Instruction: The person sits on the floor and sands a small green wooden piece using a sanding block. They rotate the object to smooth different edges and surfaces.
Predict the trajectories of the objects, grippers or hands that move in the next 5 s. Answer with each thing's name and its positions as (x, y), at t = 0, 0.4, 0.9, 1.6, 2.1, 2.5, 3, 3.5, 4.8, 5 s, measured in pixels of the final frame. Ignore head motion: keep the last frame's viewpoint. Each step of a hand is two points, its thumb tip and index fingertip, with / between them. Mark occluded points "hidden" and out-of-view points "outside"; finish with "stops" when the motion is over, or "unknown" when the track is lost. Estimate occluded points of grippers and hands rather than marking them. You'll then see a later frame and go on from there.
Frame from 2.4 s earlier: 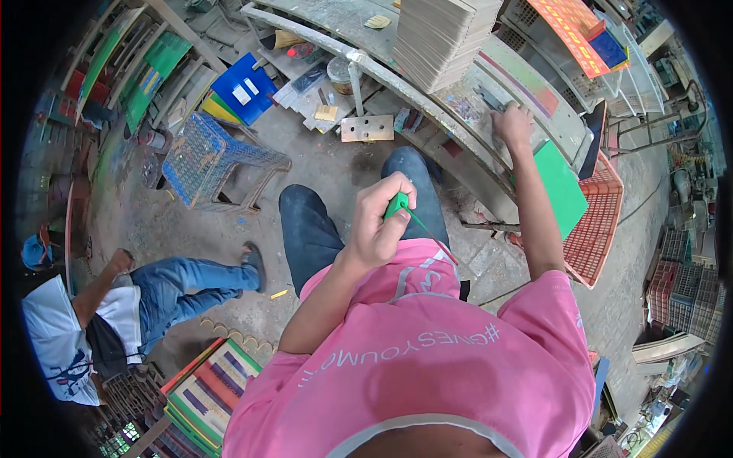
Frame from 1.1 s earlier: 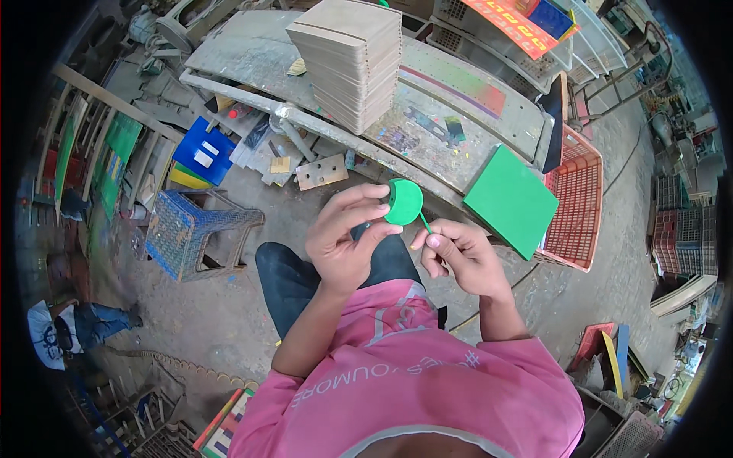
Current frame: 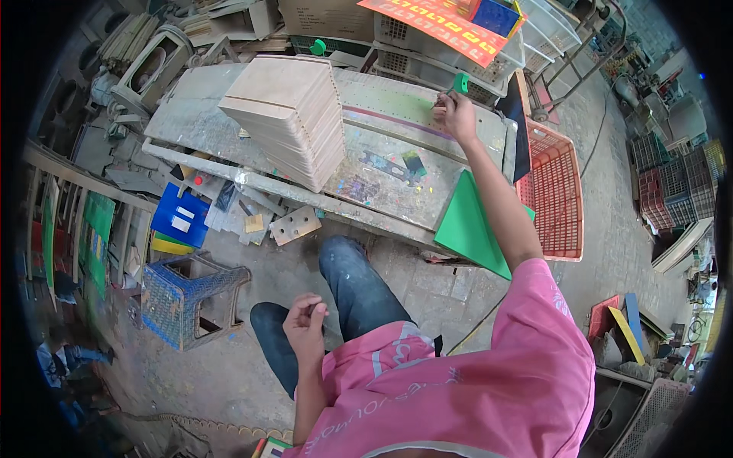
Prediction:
green wooden piece on a thin stick: (460, 84) (455, 82) (431, 90) (364, 89) stops
left hand: (321, 304)/(318, 300) (314, 299)/(312, 296) (321, 299)/(318, 295) (291, 309)/(290, 306) (287, 309)/(287, 306) (126, 371)/(120, 353) (248, 326)/(259, 335) (265, 322)/(270, 329) (230, 202)/(231, 209) (213, 344)/(215, 348)
right hand: (444, 96)/(440, 100) (437, 97)/(432, 103) (428, 105)/(429, 104) (425, 91)/(434, 85) (412, 88)/(418, 86) (483, 15)/(472, 16) (333, 270)/(349, 276) (324, 271)/(337, 276) (374, 86)/(376, 90) (367, 97)/(367, 100)

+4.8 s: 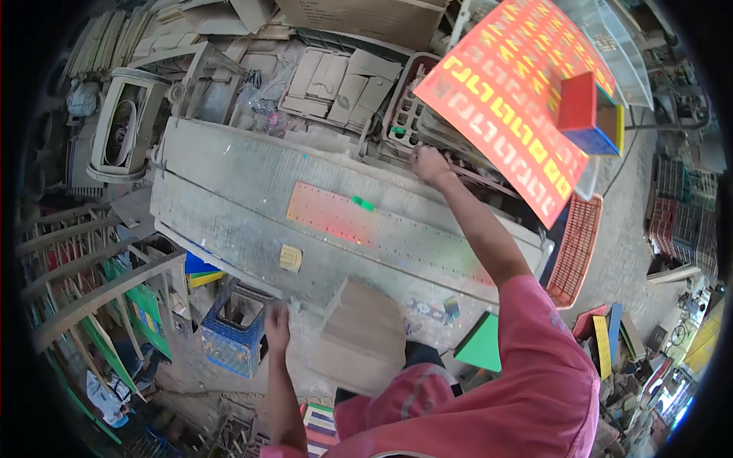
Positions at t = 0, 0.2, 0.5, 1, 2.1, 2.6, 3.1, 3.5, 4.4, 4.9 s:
green wooden piece on a thin stick: (397, 132) (397, 132) (392, 131) (386, 113) outside outside outside outside outside outside
left hand: (283, 309)/(283, 309) (293, 398)/(292, 396) (333, 425)/(338, 425) (323, 421)/(327, 421) outside outside outside outside outside outside
right hand: (417, 158)/(417, 157) (403, 147)/(402, 146) (402, 141)/(401, 139) (391, 125)/(387, 122) outside outside outside outside outside outside

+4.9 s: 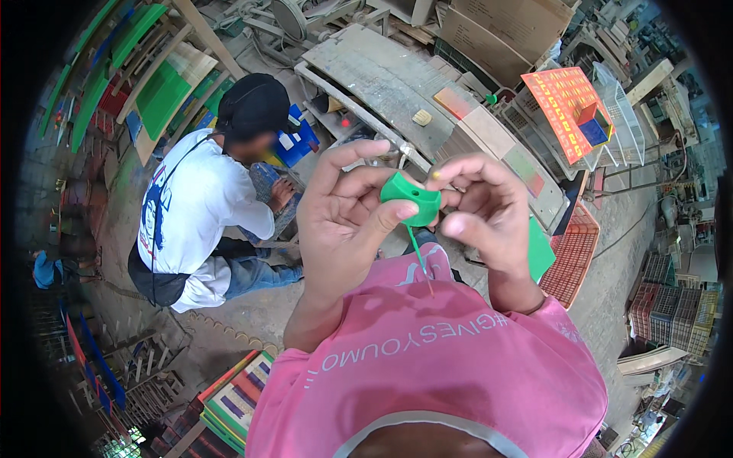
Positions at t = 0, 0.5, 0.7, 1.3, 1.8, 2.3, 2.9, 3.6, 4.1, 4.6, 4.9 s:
green wooden piece on a thin stick: (410, 200) (411, 185) (418, 171) (426, 184) (452, 187) (448, 210) (429, 190) (449, 269) (410, 254) (417, 270) (397, 254)
left hand: (407, 208)/(377, 144) (459, 246)/(444, 172) (467, 246)/(445, 151) (455, 263)/(437, 180) (408, 234)/(388, 155) (402, 231)/(437, 153) (387, 181)/(397, 147) (384, 213)/(393, 208) (370, 264)/(367, 267) (352, 197)/(357, 194) (374, 206)/(382, 207)
right hand: (436, 218)/(440, 172) (435, 209)/(443, 180) (437, 197)/(445, 170) (445, 211)/(453, 183) (472, 190)/(460, 175) (465, 203)/(438, 195) (444, 182)/(427, 176) (452, 274)/(452, 266) (416, 254)/(414, 247) (426, 276)/(419, 267) (411, 263)/(402, 253)

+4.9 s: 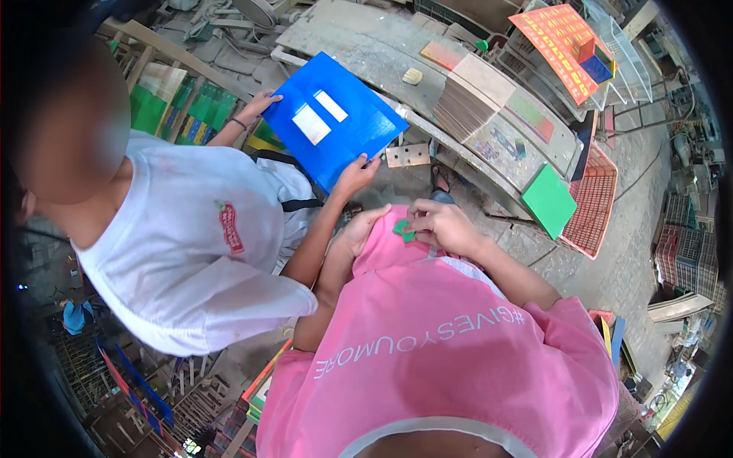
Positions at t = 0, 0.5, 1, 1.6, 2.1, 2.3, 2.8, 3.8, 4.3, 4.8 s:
green wooden piece on a thin stick: (404, 230) (396, 224) (408, 215) (412, 224) (398, 241) (414, 234) (420, 233) (525, 215) (531, 213) (520, 198)
left hand: (375, 180)/(383, 180) (385, 212)/(396, 209) (385, 213)/(390, 203) (375, 199)/(395, 200) (383, 195)/(402, 195) (382, 197)/(404, 201) (398, 202)/(421, 208) (500, 214)/(500, 202) (490, 189)/(505, 199) (491, 177)/(515, 190)
right hand: (422, 237)/(409, 228) (413, 236)/(400, 225) (447, 208)/(444, 206) (451, 219)/(447, 220) (434, 236)/(432, 236) (446, 226)/(447, 225) (457, 229)/(454, 227) (547, 224)/(545, 217) (556, 211)/(554, 208) (545, 199)/(543, 199)

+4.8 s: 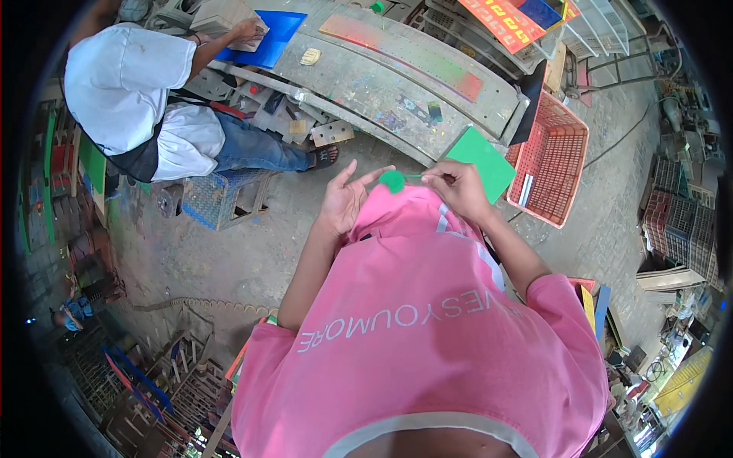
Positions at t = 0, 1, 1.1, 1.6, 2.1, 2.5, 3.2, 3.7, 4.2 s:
green wooden piece on a thin stick: (393, 181) (390, 200) (399, 194) (420, 180) (434, 189) (382, 183) (390, 152) (388, 131) (385, 132)
small folded sandpaper: (435, 112) (435, 112) (435, 112) (435, 112) (435, 112) (435, 112) (433, 109) (439, 102) (445, 95)
left hand: (354, 161)/(392, 170) (350, 161)/(390, 168) (349, 162)/(387, 170) (385, 190)/(393, 140) (409, 194)/(407, 122) (366, 196)/(373, 163) (387, 219)/(359, 99) (389, 185)/(336, 75) (384, 186)/(342, 77)
right hand: (428, 179)/(427, 178) (430, 191)/(427, 193) (436, 185)/(436, 189) (476, 183)/(472, 191) (476, 203)/(471, 195) (436, 152)/(428, 147) (424, 116)/(439, 108) (428, 109)/(443, 104) (436, 94)/(441, 94)

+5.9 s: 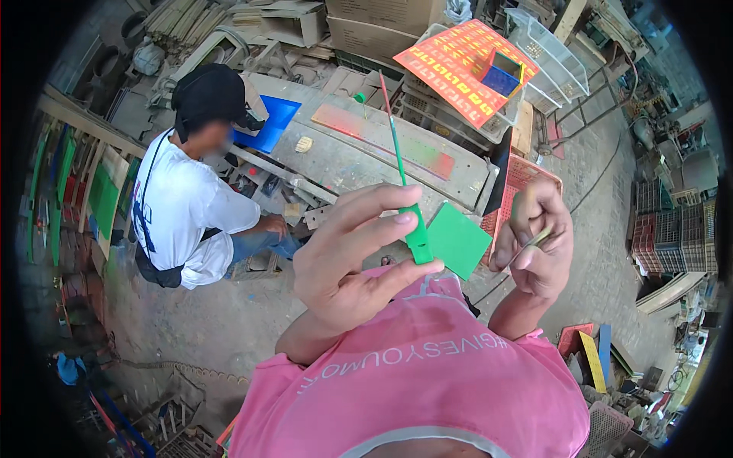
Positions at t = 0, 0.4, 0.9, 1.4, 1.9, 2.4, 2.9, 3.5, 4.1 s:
green wooden piece on a thin stick: (416, 234) (421, 239) (422, 244) (439, 248) (445, 251) (447, 249) (444, 253) (447, 253) (452, 252)
small folded sandpaper: (533, 242) (519, 209) (522, 240) (500, 261) (498, 242) (507, 237) (494, 254) (511, 243) (507, 248)
left hand: (437, 267)/(411, 213) (436, 269)/(411, 223) (440, 272)/(414, 232) (447, 267)/(442, 241) (448, 266)/(449, 239) (455, 272)/(451, 236) (453, 275)/(447, 241) (455, 279)/(449, 238) (460, 277)/(453, 236)
right hand: (522, 247)/(536, 198) (539, 203)/(518, 187) (516, 245)/(519, 193) (476, 261)/(509, 239) (469, 248)/(501, 230) (474, 250)/(504, 229) (462, 259)/(493, 241) (477, 250)/(508, 232) (472, 259)/(502, 239)

